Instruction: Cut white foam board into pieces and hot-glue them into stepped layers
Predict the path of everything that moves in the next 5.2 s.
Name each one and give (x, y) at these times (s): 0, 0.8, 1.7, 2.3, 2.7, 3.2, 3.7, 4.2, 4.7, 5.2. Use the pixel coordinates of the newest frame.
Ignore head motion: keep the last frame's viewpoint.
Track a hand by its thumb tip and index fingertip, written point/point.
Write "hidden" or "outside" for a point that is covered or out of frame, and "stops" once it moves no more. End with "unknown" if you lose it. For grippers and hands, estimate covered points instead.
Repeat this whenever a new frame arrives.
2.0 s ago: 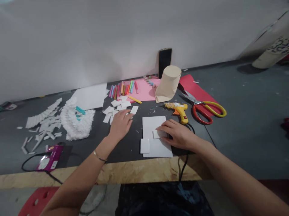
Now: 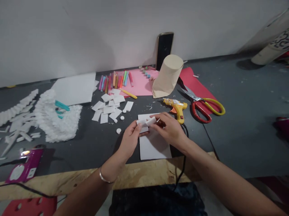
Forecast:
yellow hot glue gun: (177, 108) (177, 108) (177, 108) (181, 102) (186, 105) (160, 130) (174, 120) (178, 112) (180, 112) (176, 122)
small white foam rectangle: (142, 125) (144, 127) (135, 120) (141, 126) (146, 126) (142, 123) (132, 115) (145, 127) stops
small white foam rectangle: (151, 121) (149, 125) (149, 123) (141, 118) stops
left hand: (141, 123)/(145, 121) (146, 125)/(148, 123) (133, 118)/(134, 119) (139, 123)/(139, 122) (144, 126)/(140, 129) (145, 125)/(144, 126) (131, 120)/(133, 124) (141, 126)/(137, 139) (137, 121)/(134, 133) (135, 123)/(134, 130)
right hand: (152, 124)/(150, 119) (151, 127)/(147, 124) (154, 124)/(149, 119) (179, 110)/(182, 110) (183, 113)/(176, 110) (155, 137)/(160, 139) (165, 124)/(167, 131) (173, 111)/(172, 117) (173, 112)/(171, 116) (166, 122)/(166, 122)

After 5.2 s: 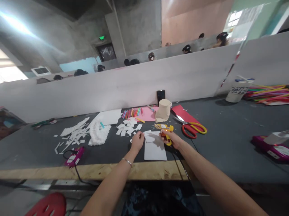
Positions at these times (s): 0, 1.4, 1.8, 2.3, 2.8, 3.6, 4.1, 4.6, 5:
yellow hot glue gun: (166, 131) (156, 136) (154, 140) (154, 141) (154, 140) (154, 141) (155, 139) (157, 136) (157, 135)
small white foam rectangle: (149, 138) (147, 137) (147, 137) (146, 137) (146, 137) (147, 136) (145, 135) stops
left hand: (144, 133)/(143, 139) (147, 140)/(144, 136) (146, 140)/(144, 135) (146, 140)/(144, 135) (145, 140)/(144, 135) (145, 141)/(144, 135) (146, 138)/(143, 135) stops
right hand: (161, 131)/(162, 133) (154, 142)/(158, 144) (153, 146)/(160, 147) (153, 146)/(160, 148) (153, 147)/(160, 148) (153, 146)/(160, 148) (154, 145)/(162, 147) (155, 141)/(163, 145) (156, 141)/(163, 144)

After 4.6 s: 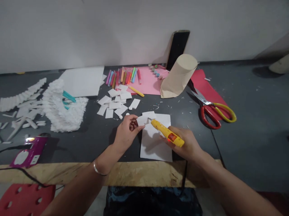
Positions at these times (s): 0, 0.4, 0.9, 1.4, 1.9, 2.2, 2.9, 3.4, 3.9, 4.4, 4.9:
yellow hot glue gun: (167, 133) (168, 131) (165, 134) (165, 135) (165, 135) (168, 131) (166, 135) (166, 135) (163, 138) stops
right hand: (161, 137)/(171, 141) (162, 136)/(172, 140) (160, 140)/(170, 142) (160, 140)/(170, 142) (160, 140)/(170, 142) (162, 136)/(172, 139) (160, 140)/(170, 142) (160, 140)/(171, 142) (158, 142)/(168, 144) stops

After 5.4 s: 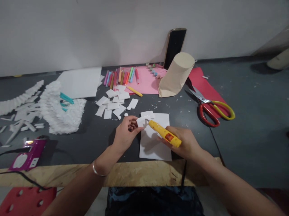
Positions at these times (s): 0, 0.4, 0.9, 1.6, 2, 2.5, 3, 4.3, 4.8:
yellow hot glue gun: (164, 133) (167, 131) (162, 136) (165, 133) (162, 138) (163, 136) (177, 118) (163, 129) (163, 129)
small white foam rectangle: (147, 114) (147, 114) (147, 114) (147, 114) (147, 114) (147, 114) (147, 114) (149, 112) (149, 120)
right hand: (159, 138)/(169, 141) (160, 137)/(170, 140) (158, 141)/(168, 142) (158, 139)/(168, 142) (157, 142)/(167, 143) (157, 142)/(166, 143) (169, 124)/(180, 126) (156, 111)/(156, 110) (156, 117)/(155, 117)

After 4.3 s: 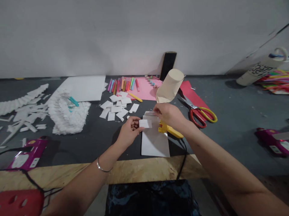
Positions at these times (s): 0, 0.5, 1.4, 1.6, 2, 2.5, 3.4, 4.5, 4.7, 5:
small white foam rectangle: (145, 124) (148, 125) (150, 128) stops
small white foam rectangle: (151, 113) (152, 118) (152, 121) stops
left hand: (144, 128)/(140, 121) (147, 129)/(141, 121) (148, 131)/(144, 122) (148, 131)/(144, 122) (149, 132)/(144, 123) (148, 129)/(144, 121) stops
right hand: (156, 113)/(155, 112) (157, 117)/(156, 118) (157, 118)/(156, 120) stops

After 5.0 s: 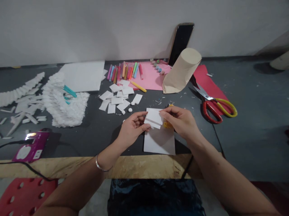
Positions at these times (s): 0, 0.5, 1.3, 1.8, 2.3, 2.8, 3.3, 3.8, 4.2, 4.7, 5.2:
white stepped foam model with teal pieces: (64, 103) (64, 103) (64, 103) (64, 103) (64, 103) (64, 103) (64, 103) (64, 103) (64, 103) (64, 103) (77, 107)
left hand: (150, 125)/(147, 114) (151, 125)/(147, 114) (150, 125)/(147, 114) (151, 125)/(148, 114) (150, 126)/(148, 115) (149, 123)/(145, 112) (146, 121)/(145, 113) (148, 121)/(146, 125) (147, 121)/(150, 121) (127, 110)/(126, 106) (77, 103)/(56, 92)
right hand: (161, 113)/(160, 115) (161, 113)/(160, 115) (161, 113)/(160, 115) (161, 114)/(160, 116) (160, 113)/(160, 115) (158, 115)/(156, 116) (155, 120)/(162, 126) (153, 122)/(161, 127) (153, 122)/(161, 127) (156, 119)/(162, 124) (156, 121)/(162, 127)

